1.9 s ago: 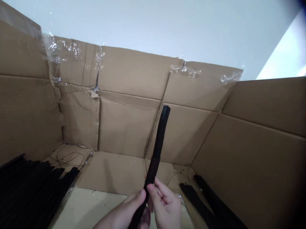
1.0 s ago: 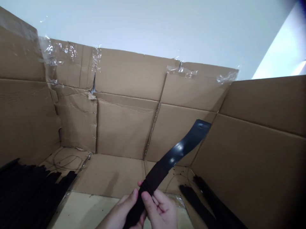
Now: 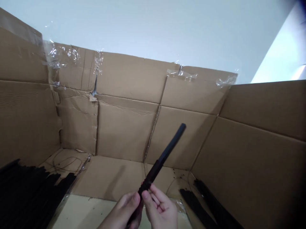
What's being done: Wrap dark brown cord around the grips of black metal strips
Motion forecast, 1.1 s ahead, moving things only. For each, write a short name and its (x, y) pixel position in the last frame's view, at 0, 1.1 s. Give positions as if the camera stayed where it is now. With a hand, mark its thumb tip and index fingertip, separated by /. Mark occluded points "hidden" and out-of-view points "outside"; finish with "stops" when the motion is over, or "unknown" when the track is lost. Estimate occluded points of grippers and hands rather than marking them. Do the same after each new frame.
black metal strip with cord-wrapped grip: (152, 177) (139, 172)
left hand: (136, 190)/(138, 210) (132, 180)/(134, 199)
right hand: (140, 190)/(137, 180) (135, 188)/(129, 192)

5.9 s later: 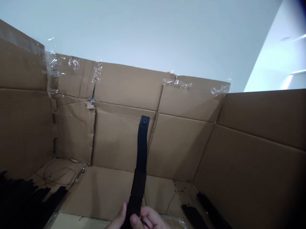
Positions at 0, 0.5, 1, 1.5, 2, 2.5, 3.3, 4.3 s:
black metal strip with cord-wrapped grip: hidden (136, 201) (139, 206) (125, 196) (129, 199) (139, 212) (143, 193) (140, 195)

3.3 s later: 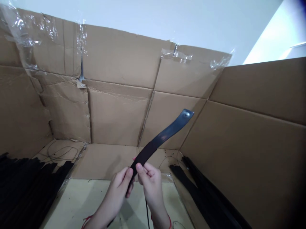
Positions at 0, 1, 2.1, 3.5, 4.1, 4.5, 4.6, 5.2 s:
dark brown cord: (147, 210) (142, 214) (143, 215) hidden (141, 212) (144, 209) hidden hidden
left hand: (133, 166)/(133, 182) (128, 166)/(124, 184) (130, 167)/(131, 187) (131, 172)/(133, 180) (129, 169)/(129, 182) (129, 166)/(133, 180) (130, 166)/(134, 184) (129, 165)/(133, 186)
right hand: (138, 164)/(130, 163) (137, 167)/(129, 171) (134, 165)/(129, 167) (132, 175)/(127, 170) (133, 172)/(130, 164) (134, 169)/(126, 171) (132, 173)/(126, 175) (132, 171)/(129, 174)

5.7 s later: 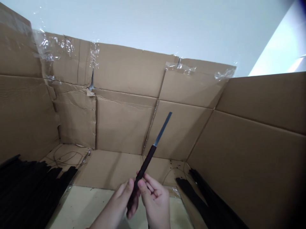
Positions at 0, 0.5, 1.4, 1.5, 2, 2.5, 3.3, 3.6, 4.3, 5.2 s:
left hand: (134, 179)/(135, 196) (133, 178)/(135, 194) (131, 176)/(133, 194) (131, 174)/(136, 198) (133, 174)/(132, 187) (132, 171)/(137, 200) (132, 175)/(131, 198) (129, 174)/(134, 194) (134, 176)/(140, 205) (137, 182)/(140, 210)
right hand: (137, 180)/(132, 174) (135, 180)/(128, 176) (136, 180)/(130, 173) (134, 179)/(128, 181) (134, 175)/(129, 177) (133, 183)/(129, 178) (134, 180)/(129, 174) (133, 179)/(127, 183) (135, 182)/(130, 181) (143, 180)/(140, 192)

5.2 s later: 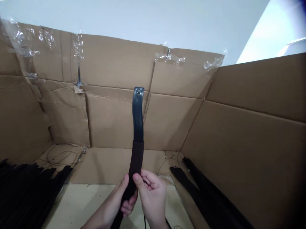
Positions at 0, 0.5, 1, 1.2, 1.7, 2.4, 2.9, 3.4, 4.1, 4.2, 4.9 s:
black metal strip with cord-wrapped grip: (136, 162) (134, 164) (129, 165) (133, 159) (142, 162) (141, 156) (139, 156) (142, 159) (134, 155) (132, 157) (136, 160)
dark brown cord: (145, 221) (142, 220) (138, 217) (137, 215) (143, 216) (143, 216) (143, 216) (135, 218) (139, 217) (138, 217) (141, 218)
left hand: (128, 174)/(134, 199) (128, 174)/(131, 201) (119, 168)/(122, 205) (122, 169)/(124, 189) (128, 168)/(133, 184) (127, 170)/(131, 188) (126, 169)/(133, 190) (125, 170)/(132, 178) (127, 170)/(127, 182) (126, 171)/(126, 186) (125, 172)/(129, 189)
right hand: (134, 171)/(132, 183) (129, 176)/(131, 191) (119, 181)/(113, 189) (125, 175)/(120, 171) (131, 170)/(125, 168) (132, 167)/(128, 172) (131, 168)/(130, 179) (128, 172)/(124, 167) (127, 171)/(125, 176) (124, 174)/(120, 175) (124, 179)/(119, 175)

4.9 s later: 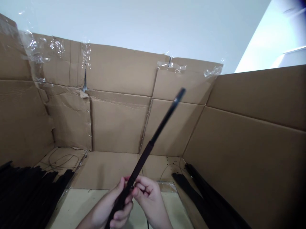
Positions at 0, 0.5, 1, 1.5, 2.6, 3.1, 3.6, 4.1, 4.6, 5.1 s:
black metal strip with cord-wrapped grip: (140, 165) (139, 159) (145, 164) (143, 163) (140, 164) (143, 167) (138, 164) (143, 178) (139, 174) (146, 173)
dark brown cord: (148, 225) (149, 226) (148, 226) hidden (146, 224) outside outside outside outside outside
left hand: (130, 177)/(134, 195) (129, 178)/(132, 193) (131, 176)/(135, 195) (127, 180)/(133, 186) (126, 175)/(129, 200) (126, 181)/(128, 215) (127, 177)/(131, 202) (129, 183)/(126, 217) (126, 179)/(128, 211) (132, 183)/(134, 214)
right hand: (130, 183)/(124, 180) (132, 179)/(127, 188) (130, 178)/(127, 180) (130, 185)/(126, 174) (134, 175)/(127, 180) (135, 186)/(132, 205) (131, 180)/(132, 196) (136, 183)/(133, 201) (130, 187)/(129, 207) (141, 183)/(132, 172)

